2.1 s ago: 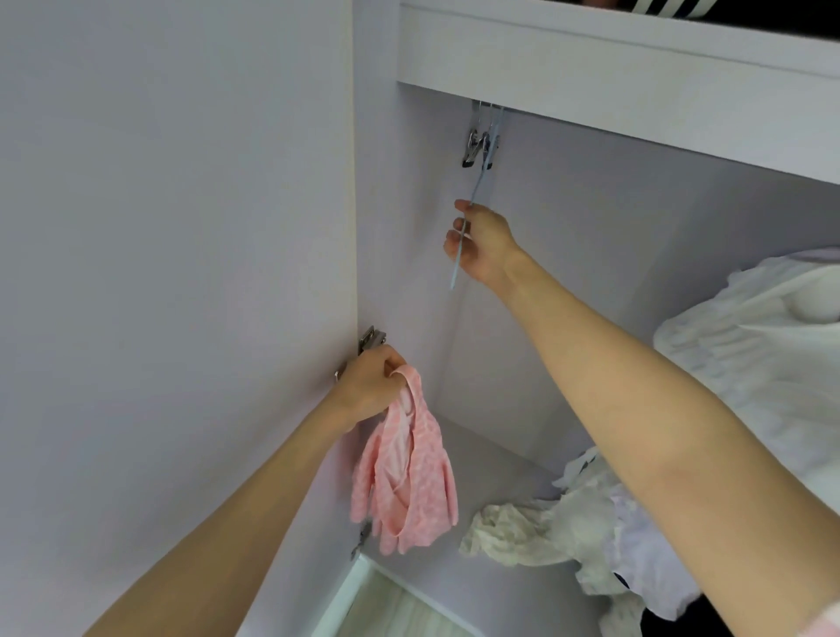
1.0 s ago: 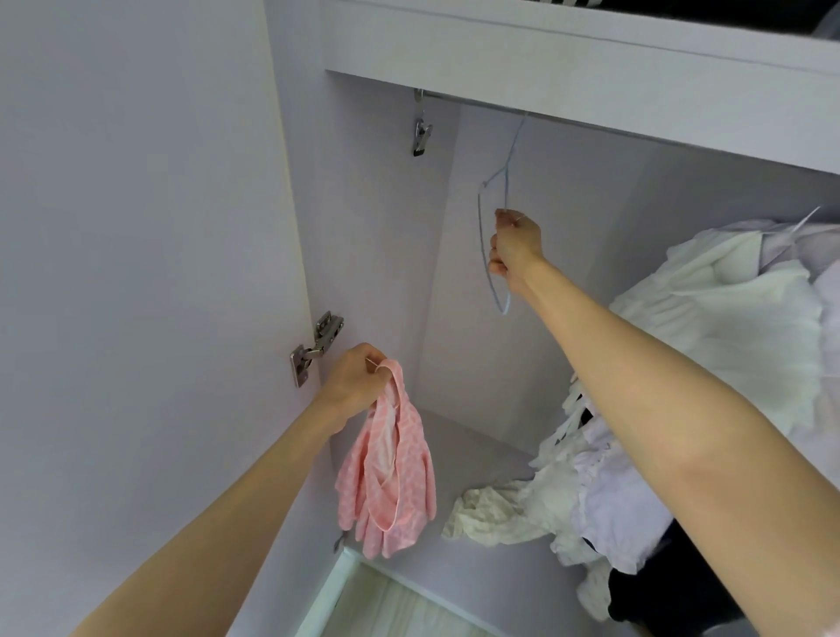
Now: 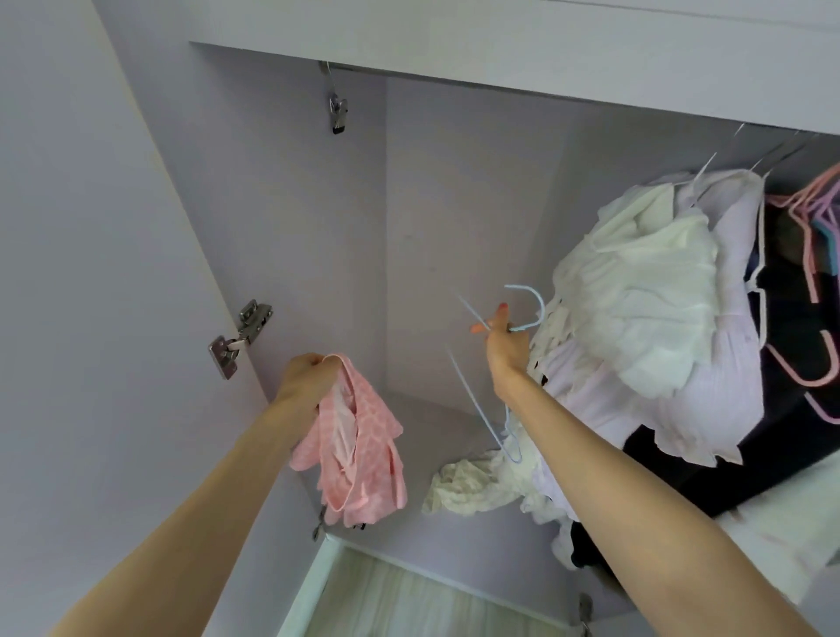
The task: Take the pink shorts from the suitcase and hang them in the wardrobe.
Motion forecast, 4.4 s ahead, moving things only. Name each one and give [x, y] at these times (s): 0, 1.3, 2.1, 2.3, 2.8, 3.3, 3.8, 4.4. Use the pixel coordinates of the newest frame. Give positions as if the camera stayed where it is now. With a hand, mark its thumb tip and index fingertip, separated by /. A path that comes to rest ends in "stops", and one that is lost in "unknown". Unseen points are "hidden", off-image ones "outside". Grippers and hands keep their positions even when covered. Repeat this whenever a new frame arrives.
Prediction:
pink checked shorts: [354, 449] [390, 461] [360, 442] [346, 449] [399, 467] [398, 460] [387, 459] [435, 444]
light blue wire hanger: [488, 361] [445, 407] [408, 341] [397, 332] [388, 379] [402, 398] [391, 373] [434, 342]
left hand: [334, 365]/[337, 367] [411, 375]/[407, 374] [384, 323]/[372, 360] [371, 314]/[364, 352] [369, 358]/[363, 398] [388, 377]/[373, 415] [377, 356]/[365, 392] [368, 362]/[370, 365]
right hand: [502, 304]/[469, 329] [453, 342]/[459, 391] [409, 432]/[419, 404] [386, 458]/[393, 459] [509, 426]/[512, 426] [517, 382]/[547, 393] [479, 382]/[480, 343] [521, 356]/[559, 380]

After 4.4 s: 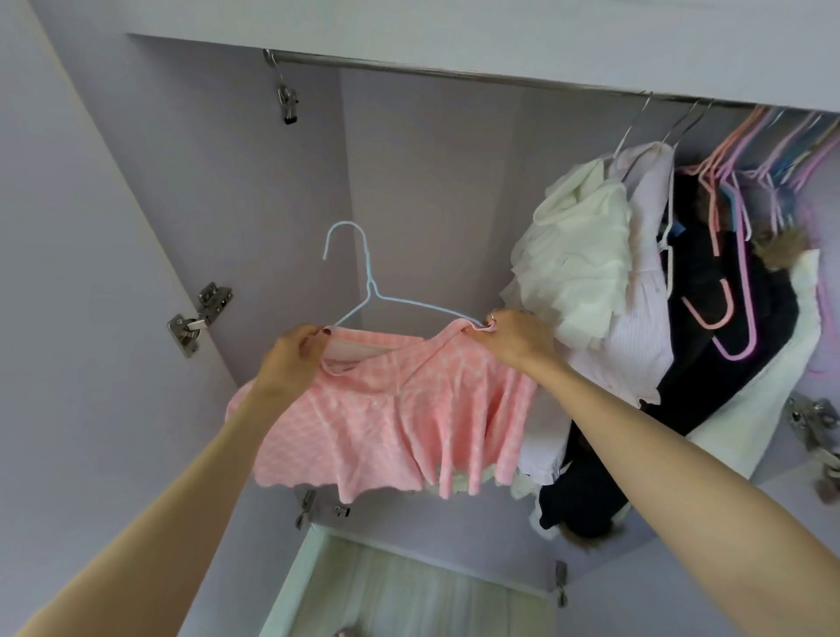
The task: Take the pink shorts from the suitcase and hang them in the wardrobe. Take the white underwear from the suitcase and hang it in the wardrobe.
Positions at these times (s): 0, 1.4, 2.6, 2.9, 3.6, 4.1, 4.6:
pink checked shorts: [391, 410] [555, 310] [546, 311] stops
light blue wire hanger: [378, 309] [637, 162] [611, 186] stops
left hand: [322, 334]/[326, 339] [482, 150]/[541, 44] outside outside outside outside outside
right hand: [465, 322]/[498, 341] [619, 258]/[624, 247] outside outside outside outside outside

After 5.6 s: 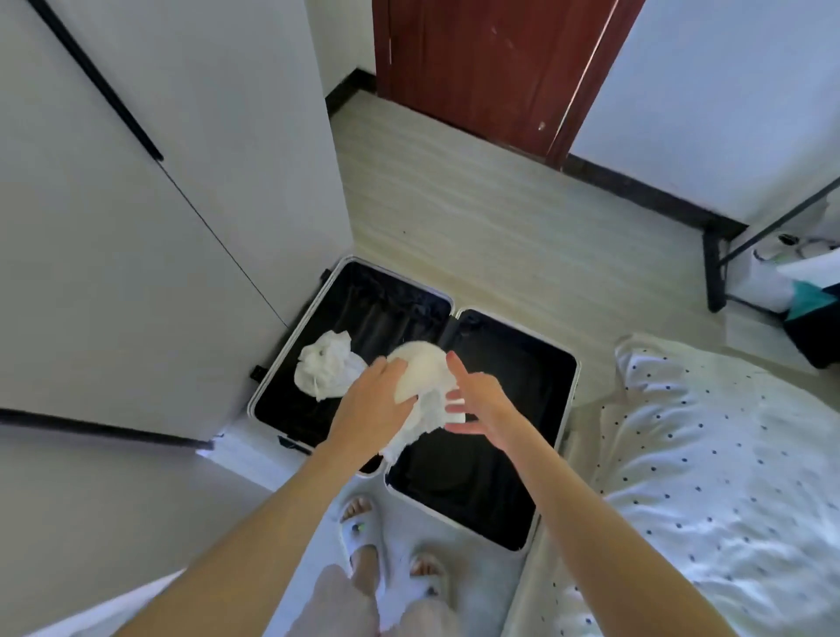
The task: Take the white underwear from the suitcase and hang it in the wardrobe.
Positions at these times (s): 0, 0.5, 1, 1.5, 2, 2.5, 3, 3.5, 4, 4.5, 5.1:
white lace bra: [420, 387] [410, 553] outside outside hidden outside outside outside outside outside outside
left hand: [414, 384]/[403, 363] outside/[361, 620] outside unknown
right hand: [444, 354]/[446, 384] [427, 474]/[435, 464] outside outside unknown

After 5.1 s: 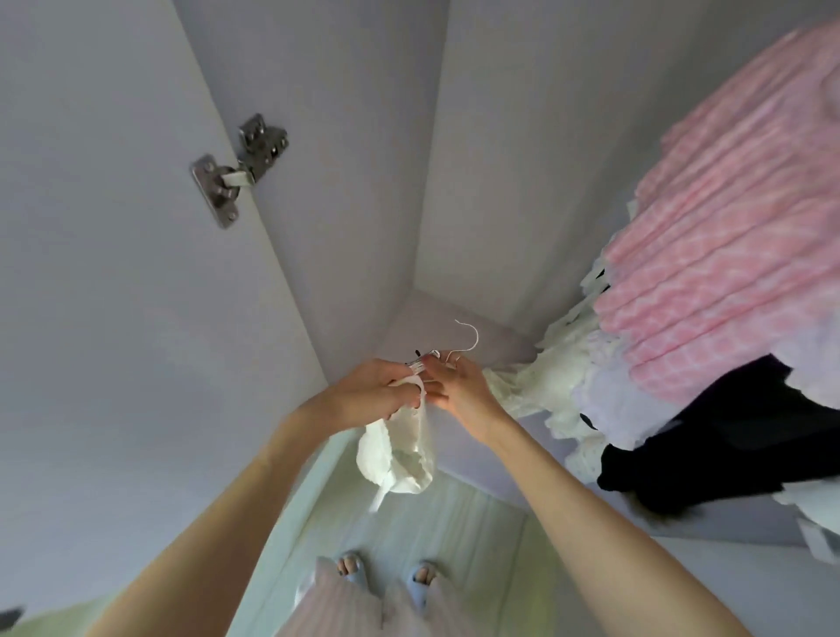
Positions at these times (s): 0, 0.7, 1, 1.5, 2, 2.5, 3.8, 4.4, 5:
white lace bra: [396, 447] [414, 414] [438, 395] [443, 388] [474, 377] [568, 291] [605, 211] [603, 186] [603, 186]
metal clip hook: [433, 359] [504, 265] [522, 234] [526, 250] [623, 144] outside outside outside hidden
left hand: [418, 397]/[416, 405] [443, 304]/[450, 311] [457, 268]/[459, 279] [475, 218]/[476, 232] [468, 150]/[499, 131] unknown
right hand: [421, 360]/[415, 363] [505, 251]/[500, 266] [520, 222]/[534, 242] [511, 225]/[553, 248] [556, 186]/[586, 169] [689, 55]/[679, 104] [693, 97]/[695, 90] outside/[698, 622] outside

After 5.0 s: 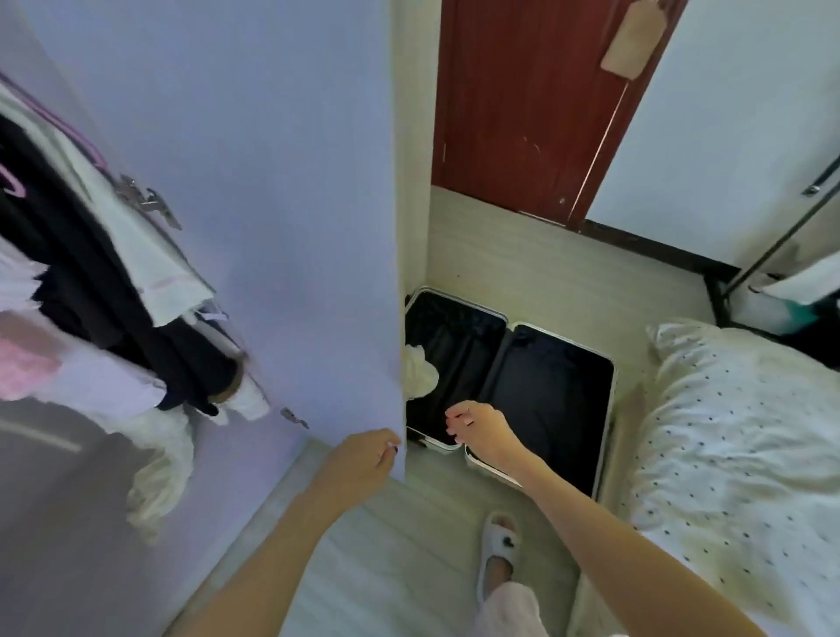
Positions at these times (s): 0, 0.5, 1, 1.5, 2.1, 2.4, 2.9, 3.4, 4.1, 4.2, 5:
white bra with thin straps: [417, 372] [417, 372] [417, 372] [415, 370] [485, 354] [509, 355] [455, 434] outside outside outside outside
left hand: [395, 442]/[402, 442] [477, 368]/[478, 369] [435, 391]/[432, 385] [411, 391]/[406, 384] [468, 351]/[463, 358] [496, 361]/[491, 370] [432, 423]/[423, 439] outside outside outside outside
right hand: [453, 424]/[445, 419] [521, 340]/[516, 345] [474, 369]/[472, 369] [453, 381]/[451, 381] [501, 341]/[495, 345] [531, 334]/[527, 344] [467, 389]/[469, 398] [260, 624]/outside outside outside outside

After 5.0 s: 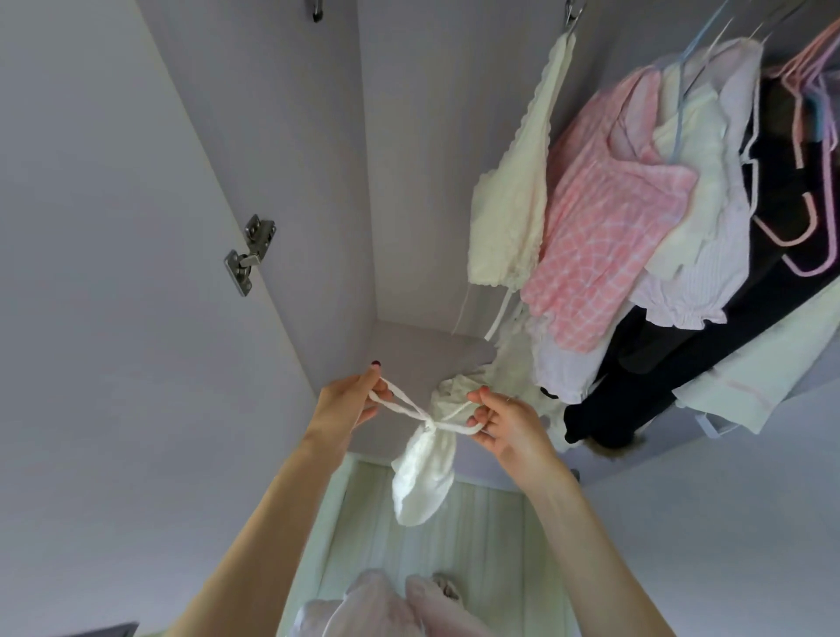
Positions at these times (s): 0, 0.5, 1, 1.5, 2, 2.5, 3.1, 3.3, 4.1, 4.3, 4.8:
white bra with thin straps: [427, 466] [447, 443] [439, 457] [387, 403] [332, 298] [324, 258] [327, 274] [338, 297] [498, 462] [509, 466] [524, 476]
metal clip hook: [316, 8] [316, 8] [316, 8] [316, 8] [316, 8] outside [354, 39] [380, 103] [530, 326] [559, 355] [570, 376]
left hand: [379, 366]/[388, 389] [462, 412]/[463, 395] [453, 359]/[456, 379] [376, 286]/[385, 289] [296, 160]/[310, 161] [286, 119]/[300, 114] [307, 134]/[322, 149] [332, 164]/[351, 190] [485, 311]/[490, 342] [501, 359]/[513, 363] [514, 390]/[524, 394]
right hand: [478, 392]/[467, 398] [470, 356]/[458, 361] [479, 346]/[469, 361] [455, 285]/[449, 294] [356, 113]/[354, 114] [310, 2]/[306, 17] [349, 47]/[351, 52] [376, 100]/[378, 114] [513, 313]/[507, 323] [537, 338]/[547, 350] [553, 343]/[552, 366]

